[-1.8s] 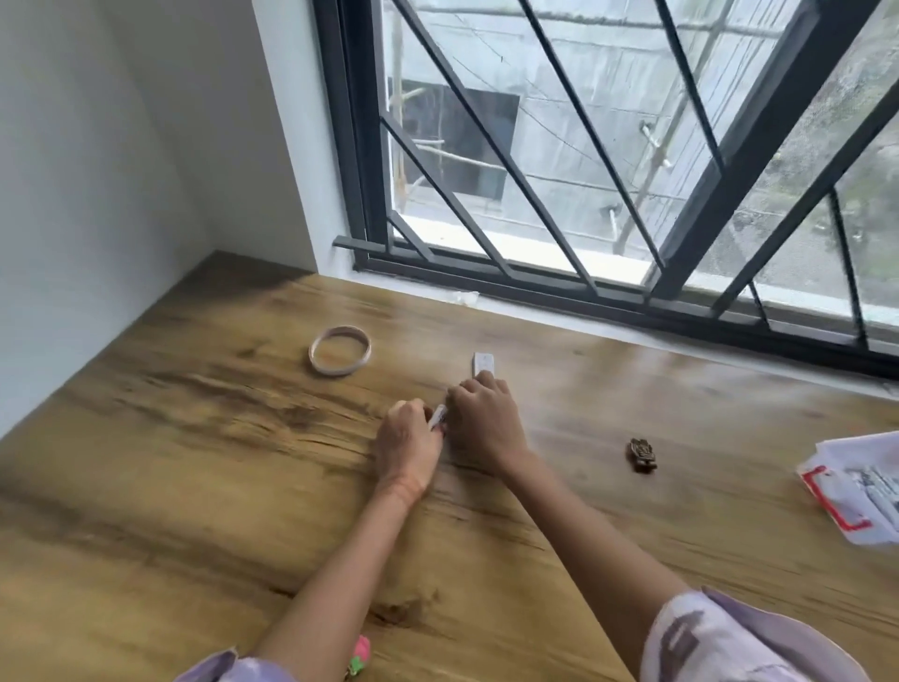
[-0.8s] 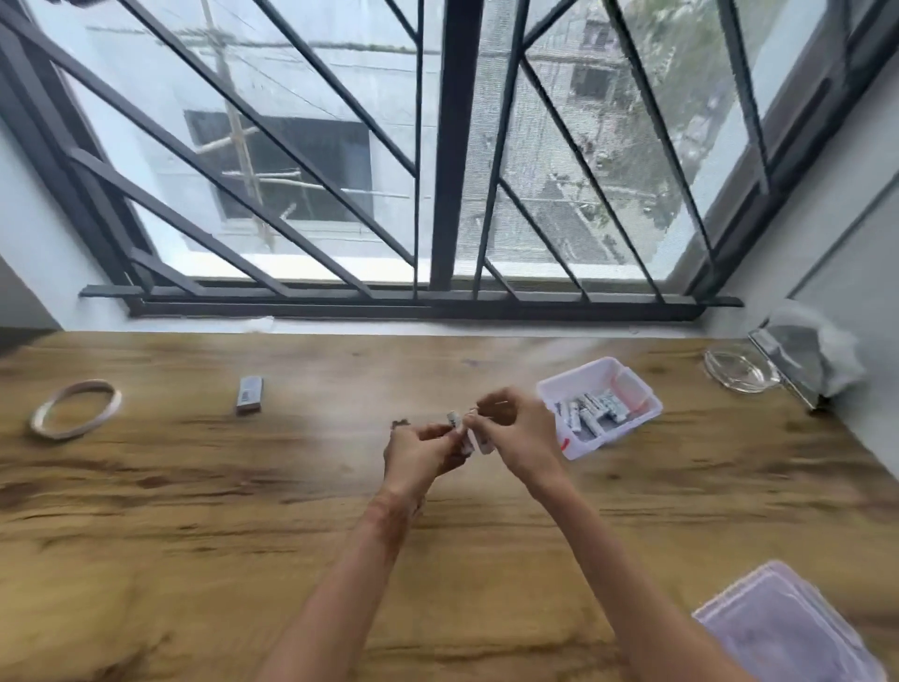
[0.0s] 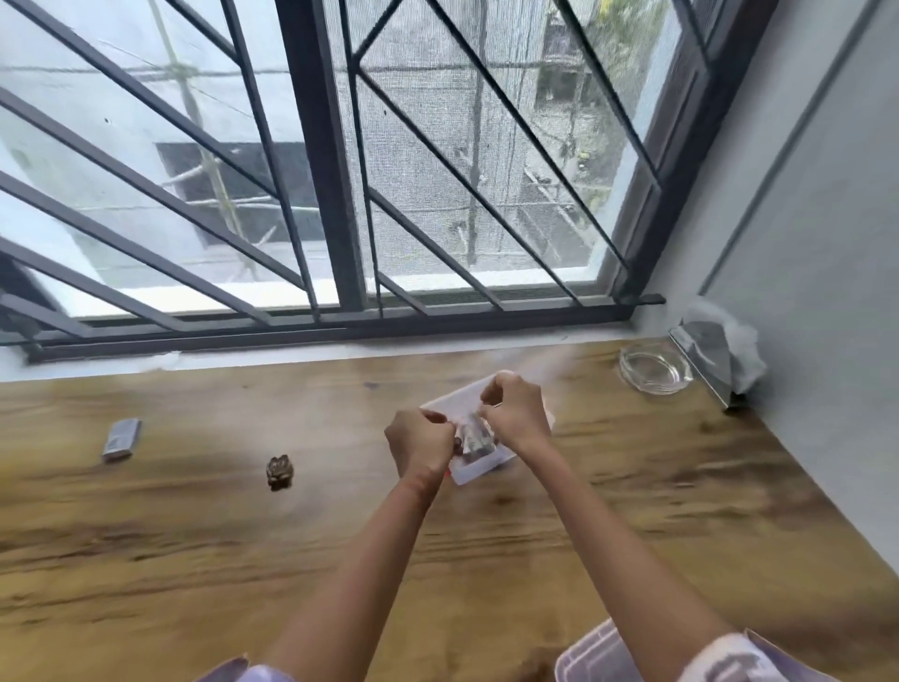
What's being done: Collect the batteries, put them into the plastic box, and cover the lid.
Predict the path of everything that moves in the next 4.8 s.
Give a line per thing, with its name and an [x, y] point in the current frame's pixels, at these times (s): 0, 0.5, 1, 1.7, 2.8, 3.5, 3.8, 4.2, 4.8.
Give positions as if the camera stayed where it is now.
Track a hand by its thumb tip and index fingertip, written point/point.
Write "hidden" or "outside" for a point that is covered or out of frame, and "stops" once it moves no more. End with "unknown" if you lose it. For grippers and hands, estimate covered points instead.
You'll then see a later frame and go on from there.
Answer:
clear plastic lid: [607, 664] [607, 664] outside [657, 645] [490, 404] [485, 414] stops
left hand: [455, 426]/[458, 426] [475, 457]/[482, 451] [558, 646]/[540, 648] [580, 592]/[578, 596] [459, 438]/[436, 417] [442, 440]/[422, 432] [461, 451]/[449, 451] [468, 458]/[446, 437] [455, 452]/[450, 427]
right hand: [488, 408]/[484, 402] [512, 427]/[509, 422] [686, 595]/[694, 577] [746, 589]/[718, 561] [547, 401]/[533, 365] [540, 411]/[528, 378] [530, 409]/[539, 406] [529, 408]/[537, 408] [533, 413]/[530, 418]

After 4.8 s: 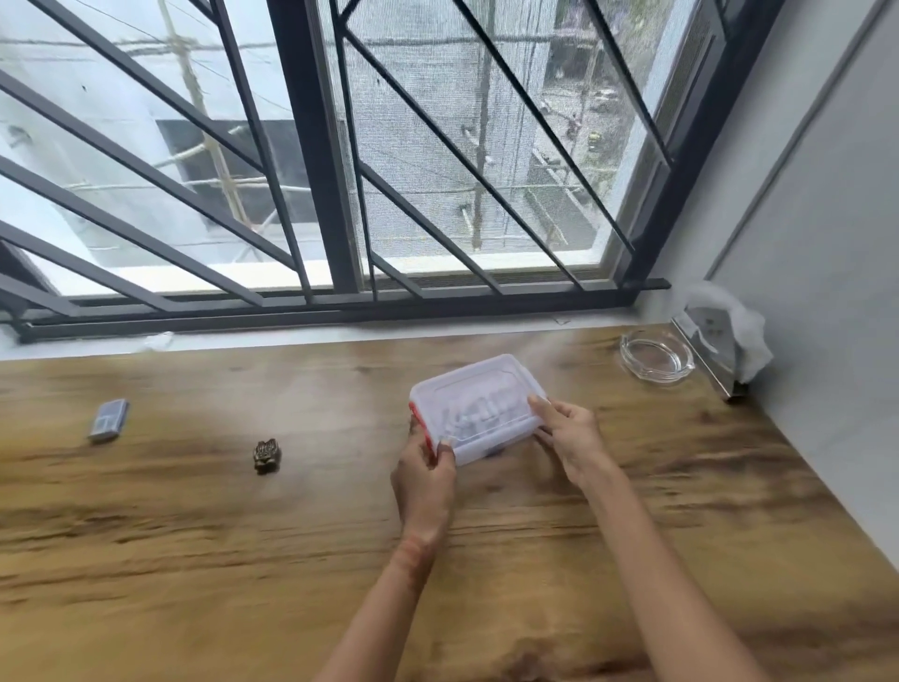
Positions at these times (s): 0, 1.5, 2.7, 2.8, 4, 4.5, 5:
clear plastic box with red latches: [478, 415] [478, 418] [782, 482] [786, 477] [783, 461] [769, 446] [769, 446]
clear plastic lid: [478, 404] [477, 405] [789, 475] [794, 470] [801, 455] [787, 442] [787, 442]
left hand: [444, 439]/[441, 413] [424, 423]/[424, 381] [708, 432]/[751, 426] [715, 424]/[754, 424] [739, 390]/[751, 403] [670, 449]/[668, 429] outside/[291, 657]
right hand: [527, 399]/[525, 405] [591, 407]/[536, 406] [830, 550]/[873, 548] [831, 539]/[871, 541] [818, 501]/[848, 502] [748, 503]/[828, 502] outside

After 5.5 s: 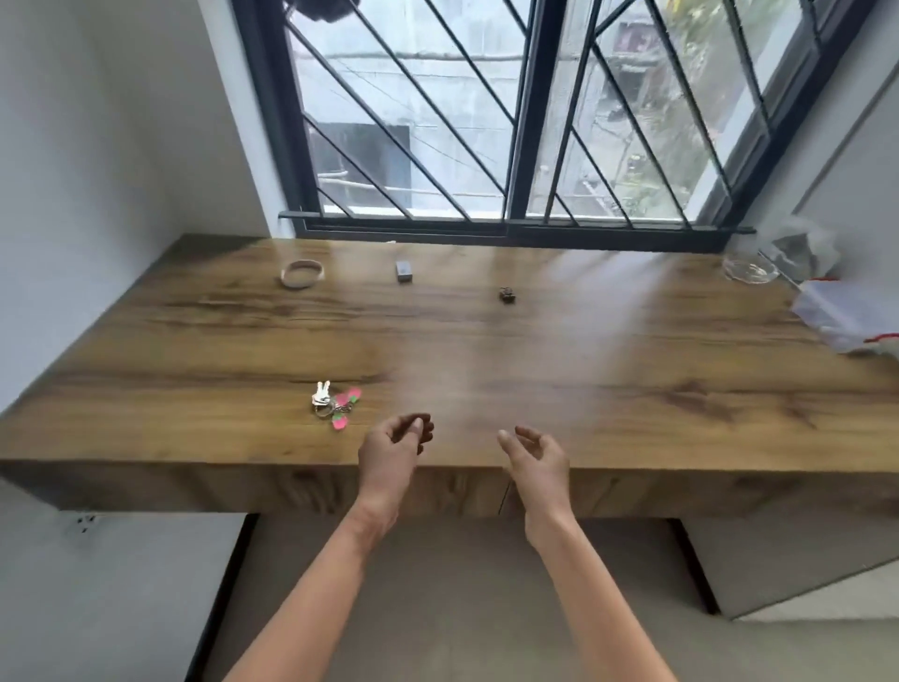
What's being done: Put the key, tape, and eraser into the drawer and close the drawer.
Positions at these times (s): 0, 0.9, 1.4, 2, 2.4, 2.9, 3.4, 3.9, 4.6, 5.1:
wooden drawer: [274, 488] [274, 488] [273, 499] [253, 528] [253, 528] [269, 522] [273, 575] [267, 625] [275, 634] [282, 645]
left hand: [420, 425]/[431, 420] [235, 513]/[302, 520] [228, 519]/[303, 522] [191, 575]/[273, 562] [261, 544]/[251, 498] [285, 547]/[267, 486] [254, 647]/[237, 573] outside/[198, 681] outside outside
right hand: [501, 433]/[511, 427] [439, 519]/[391, 523] [442, 526]/[395, 529] [431, 570]/[387, 570] [344, 537]/[375, 495] [330, 545]/[374, 488] [322, 655]/[370, 584] outside outside outside

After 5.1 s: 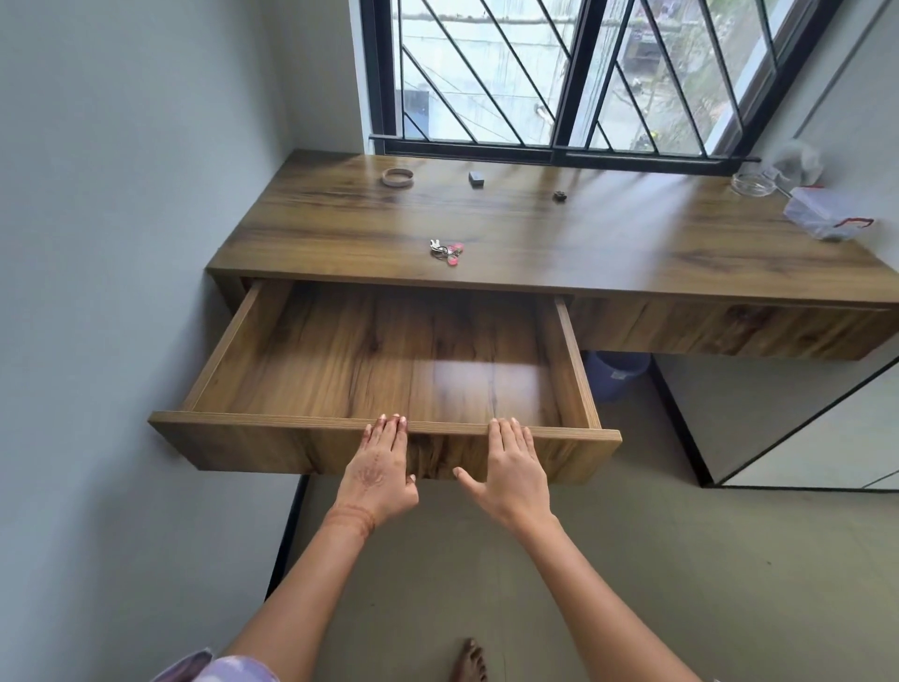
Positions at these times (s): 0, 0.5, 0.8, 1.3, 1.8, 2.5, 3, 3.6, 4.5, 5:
keys with pink strawberry keychain: [445, 252] [445, 252] [445, 252] [445, 252] [445, 252] [446, 250] [445, 250] [465, 276] [483, 367] [476, 356]
small dark hair clip: [559, 197] [559, 197] [559, 197] [559, 197] [559, 197] [551, 212] [528, 252] [507, 314] [508, 383] hidden
left hand: [412, 464]/[402, 406] [420, 451]/[404, 400] [437, 385]/[421, 338] [451, 262]/[435, 232] [461, 239]/[448, 227] [447, 264]/[444, 251] [445, 276]/[437, 263] [458, 280]/[462, 281] [483, 364]/[476, 373] [482, 319]/[482, 321]
right hand: [453, 461]/[495, 410] [459, 445]/[496, 401] [455, 380]/[490, 342] [479, 251]/[499, 228] [544, 199]/[559, 186] [560, 207]/[554, 210] [528, 253]/[527, 252] [503, 319]/[506, 308] [511, 384]/[507, 383] [495, 344]/[500, 338]

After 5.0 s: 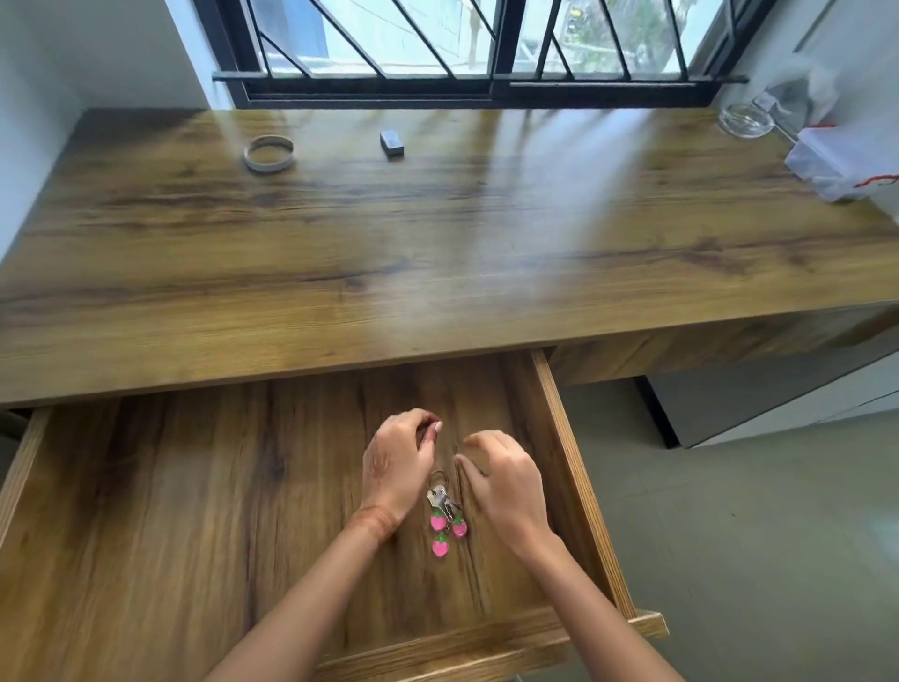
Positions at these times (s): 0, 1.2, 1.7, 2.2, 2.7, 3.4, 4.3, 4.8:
thin roll of tape: [268, 155] [268, 155] [303, 210] [322, 352] [324, 484] [331, 486] [326, 402] [326, 402]
small rectangular eraser: [392, 143] [387, 137] [390, 168] [363, 331] [359, 510] [328, 581] outside outside
wooden drawer: [316, 654] [316, 654] [316, 654] [316, 654] [316, 654] [316, 654] [319, 674] [320, 590]
left hand: [434, 420]/[434, 417] [301, 170]/[274, 155] [298, 226]/[305, 221] [299, 406]/[308, 383] [307, 534]/[315, 521] [303, 571]/[300, 553] outside [302, 681]/[239, 611]
right hand: [458, 457]/[464, 443] [380, 149]/[388, 146] [389, 183]/[393, 189] [367, 361]/[385, 323] [365, 505]/[384, 473] [359, 537]/[378, 495] outside outside/[412, 604]

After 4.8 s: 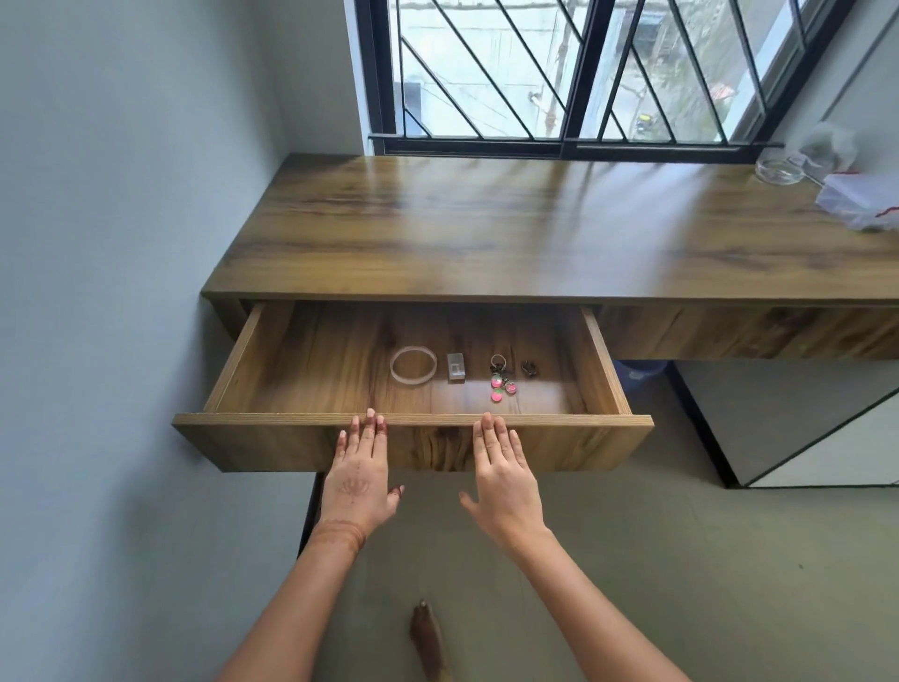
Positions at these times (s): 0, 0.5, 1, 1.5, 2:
wooden drawer: [414, 443] [416, 363] [416, 340] [415, 330] [413, 333]
left hand: [406, 470]/[378, 405] [409, 390]/[386, 331] [398, 405]/[390, 333] [386, 321]/[369, 263] [375, 347]/[372, 287]
right hand: [464, 529]/[483, 445] [467, 433]/[477, 371] [461, 402]/[477, 348] [476, 334]/[493, 276] [474, 339]/[489, 283]

